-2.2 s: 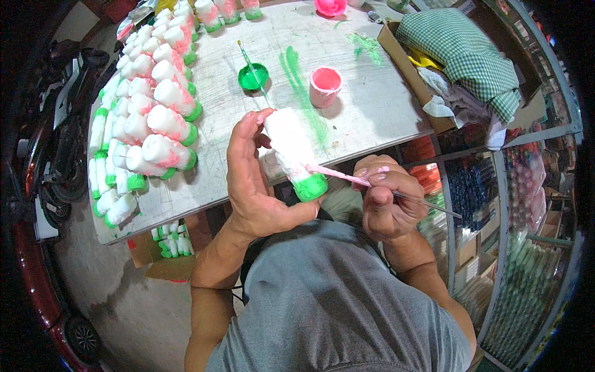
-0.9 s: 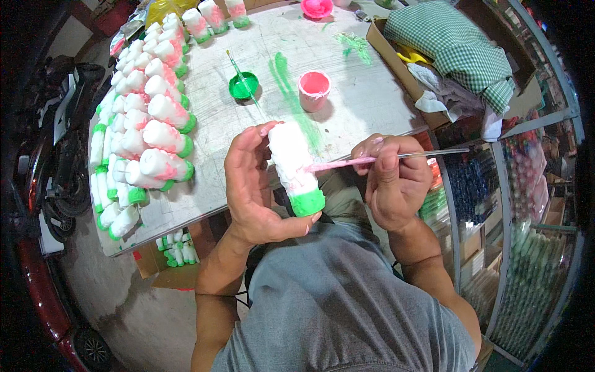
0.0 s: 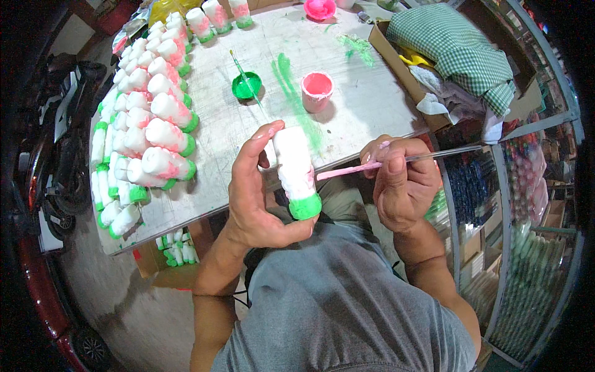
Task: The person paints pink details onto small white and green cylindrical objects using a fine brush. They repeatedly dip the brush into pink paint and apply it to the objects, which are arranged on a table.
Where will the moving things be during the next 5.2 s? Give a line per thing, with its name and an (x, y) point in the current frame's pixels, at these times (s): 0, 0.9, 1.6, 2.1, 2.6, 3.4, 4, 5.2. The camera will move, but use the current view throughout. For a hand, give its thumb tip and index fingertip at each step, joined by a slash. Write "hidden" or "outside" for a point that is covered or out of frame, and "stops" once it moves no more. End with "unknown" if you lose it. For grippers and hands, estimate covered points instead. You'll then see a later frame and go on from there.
white candle with green base: (297, 172) (304, 177) (308, 181) stops
pink-stained paintbrush: (398, 161) (391, 184) (393, 169) (397, 187) (400, 177) (397, 189) (398, 188) (390, 165)
left hand: (310, 213)/(265, 128) (313, 209)/(284, 137) (316, 211)/(290, 139) (317, 210)/(291, 138) (318, 213)/(285, 135) (312, 205)/(300, 145) (311, 208)/(300, 144) (316, 210)/(309, 145)
right hand: (387, 159)/(380, 153) (377, 185)/(376, 172) (382, 172)/(378, 164) (378, 185)/(379, 175) (386, 178)/(385, 171) (378, 188)/(378, 181) (374, 186)/(378, 178) (363, 163)/(365, 163)

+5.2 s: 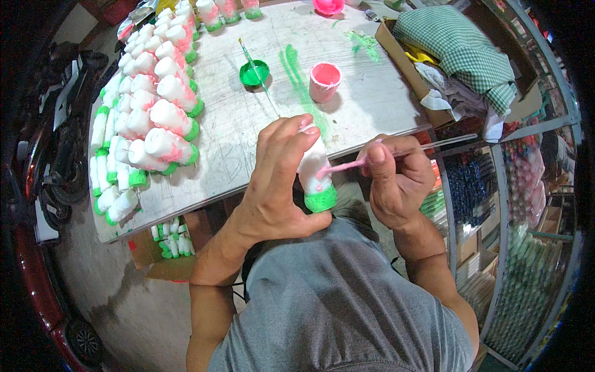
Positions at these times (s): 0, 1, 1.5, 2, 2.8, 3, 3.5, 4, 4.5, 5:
white candle with green base: (315, 168) (316, 171) (316, 169) (318, 167) (310, 152) (310, 150) (308, 149) (309, 157) (312, 160) (313, 161)
pink-stained paintbrush: (396, 154) (400, 152) (397, 196) (404, 161) (356, 63) (376, 70) (387, 72) (392, 163) (399, 169) (398, 168)
left hand: (320, 198)/(319, 128) (323, 201)/(307, 120) (322, 201)/(307, 121) (324, 198)/(304, 119) (321, 185)/(287, 111) (322, 182)/(287, 108) (318, 179)/(289, 107) (319, 187)/(287, 112) (319, 190)/(293, 116) (321, 191)/(294, 116)
right hand: (370, 150)/(371, 151) (380, 148)/(378, 149) (369, 199)/(378, 181) (385, 156)/(384, 154) (339, 65)/(349, 62) (356, 73)/(364, 69) (383, 65)/(389, 71) (383, 170)/(383, 154) (386, 170)/(387, 159) (388, 175)/(388, 160)

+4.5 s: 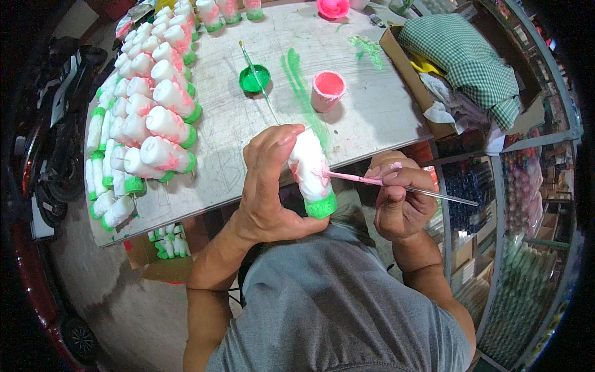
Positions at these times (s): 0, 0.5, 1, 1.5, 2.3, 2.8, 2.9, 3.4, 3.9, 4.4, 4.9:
white candle with green base: (312, 174) (313, 175) (313, 174) (310, 171) (317, 173) (319, 174) (317, 173) (319, 176) (318, 177) (319, 183) (321, 185)
pink-stained paintbrush: (401, 187) (400, 186) (401, 183) (405, 183) (385, 209) (389, 209) (391, 205) (404, 161) (410, 159) (402, 155) (408, 166)
left hand: (318, 202)/(295, 131) (321, 203)/(296, 130) (319, 206)/(301, 130) (316, 200)/(295, 132) (325, 212)/(290, 126) (329, 215)/(289, 128) (328, 216)/(287, 125) (331, 214)/(289, 129) (329, 219)/(286, 130) (330, 219)/(290, 132) (326, 222)/(297, 136)
right hand: (388, 188)/(389, 176) (390, 194)/(389, 178) (396, 191)/(393, 176) (406, 191)/(400, 176) (352, 208)/(371, 199) (364, 211)/(375, 199) (371, 209)/(380, 195) (400, 162)/(393, 153) (403, 157)/(395, 152) (400, 152)/(389, 147) (386, 165)/(385, 157)

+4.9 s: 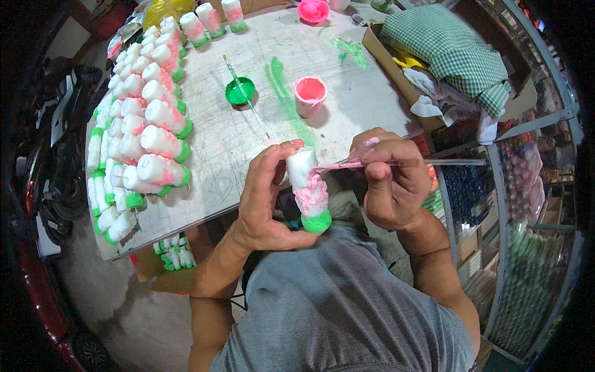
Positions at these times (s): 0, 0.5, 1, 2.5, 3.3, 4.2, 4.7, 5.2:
white candle with green base: (309, 189) (305, 188) (308, 190) (309, 188) (311, 188) (313, 189) (311, 186) (298, 193)
pink-stained paintbrush: (390, 164) (378, 212) (396, 157) (394, 183) (385, 156) (386, 168) (384, 160) (394, 174)
left hand: (318, 224)/(280, 143) (318, 219)/(282, 143) (317, 221)/(289, 149) (317, 214)/(292, 150) (321, 217)/(286, 149) (320, 234)/(271, 141) (315, 233)/(267, 137) (316, 244)/(261, 144)
right hand: (367, 165)/(366, 157) (341, 213)/(352, 197) (382, 156)/(376, 147) (377, 181)/(372, 173) (380, 155)/(370, 151) (379, 172)/(372, 162) (381, 163)/(372, 154) (408, 182)/(401, 162)

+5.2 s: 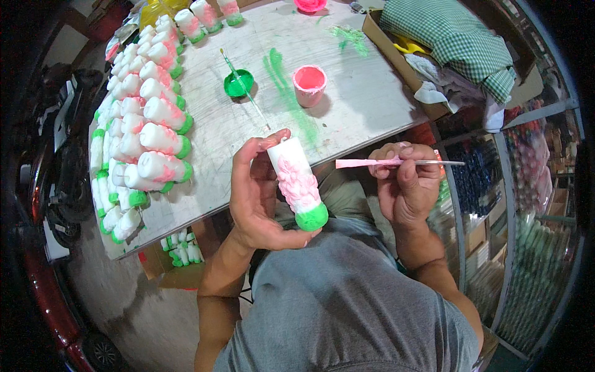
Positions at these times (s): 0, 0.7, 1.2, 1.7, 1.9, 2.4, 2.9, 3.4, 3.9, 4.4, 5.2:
white candle with green base: (297, 183) (289, 189) (304, 178) (279, 47) (271, 6) (255, 2) stops
pink-stained paintbrush: (399, 163) (330, 162) (358, 136) (322, 7) outside outside outside outside (150, 131) (183, 161) (344, 158)
white candle with green base: (97, 151) (97, 151) (97, 151) (97, 151) (97, 151) (97, 151) (97, 151) (95, 155) (94, 158) (88, 155) (257, 128)
left hand: (320, 236)/(260, 134) (290, 256)/(236, 129) (297, 191)/(289, 171) (280, 82)/(289, 28) (261, 8)/outside (235, 1)/outside (235, 4)/outside (191, 11)/outside (98, 186)/(83, 167) (86, 171)/(81, 168) (296, 179)/(192, 96)
right hand: (414, 171)/(406, 149) (310, 243)/(309, 146) (321, 171)/(316, 142) (302, 22)/(283, 2) outside outside outside outside (179, 171)/(139, 158) (199, 205)/(165, 188) (277, 192)/(289, 153)

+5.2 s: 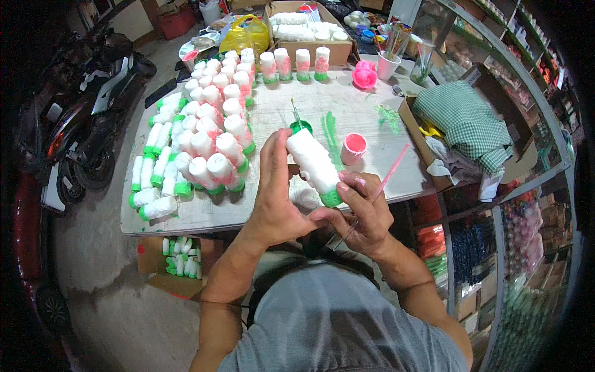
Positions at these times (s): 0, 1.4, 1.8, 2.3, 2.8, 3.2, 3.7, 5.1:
pink-stained paintbrush: (372, 199) (392, 141) (398, 142) (399, 187) (395, 190) (393, 191) (392, 189) (399, 196)
white candle with green base: (314, 167) (332, 190) (337, 188) (331, 192) (331, 197) (331, 201) stops
left hand: (334, 209)/(284, 129) (337, 223)/(321, 157) (344, 221)/(328, 153) (339, 220)/(321, 154) (337, 228)/(321, 161) (336, 232)/(324, 166) (335, 235)/(325, 168) (341, 238)/(322, 166)
right hand: (317, 216)/(339, 186) (381, 145)/(385, 142) (395, 139)/(396, 140) (395, 185)/(393, 184) (380, 188)/(382, 185) (382, 190)/(381, 187) (389, 185)/(387, 183) (387, 193)/(390, 192)

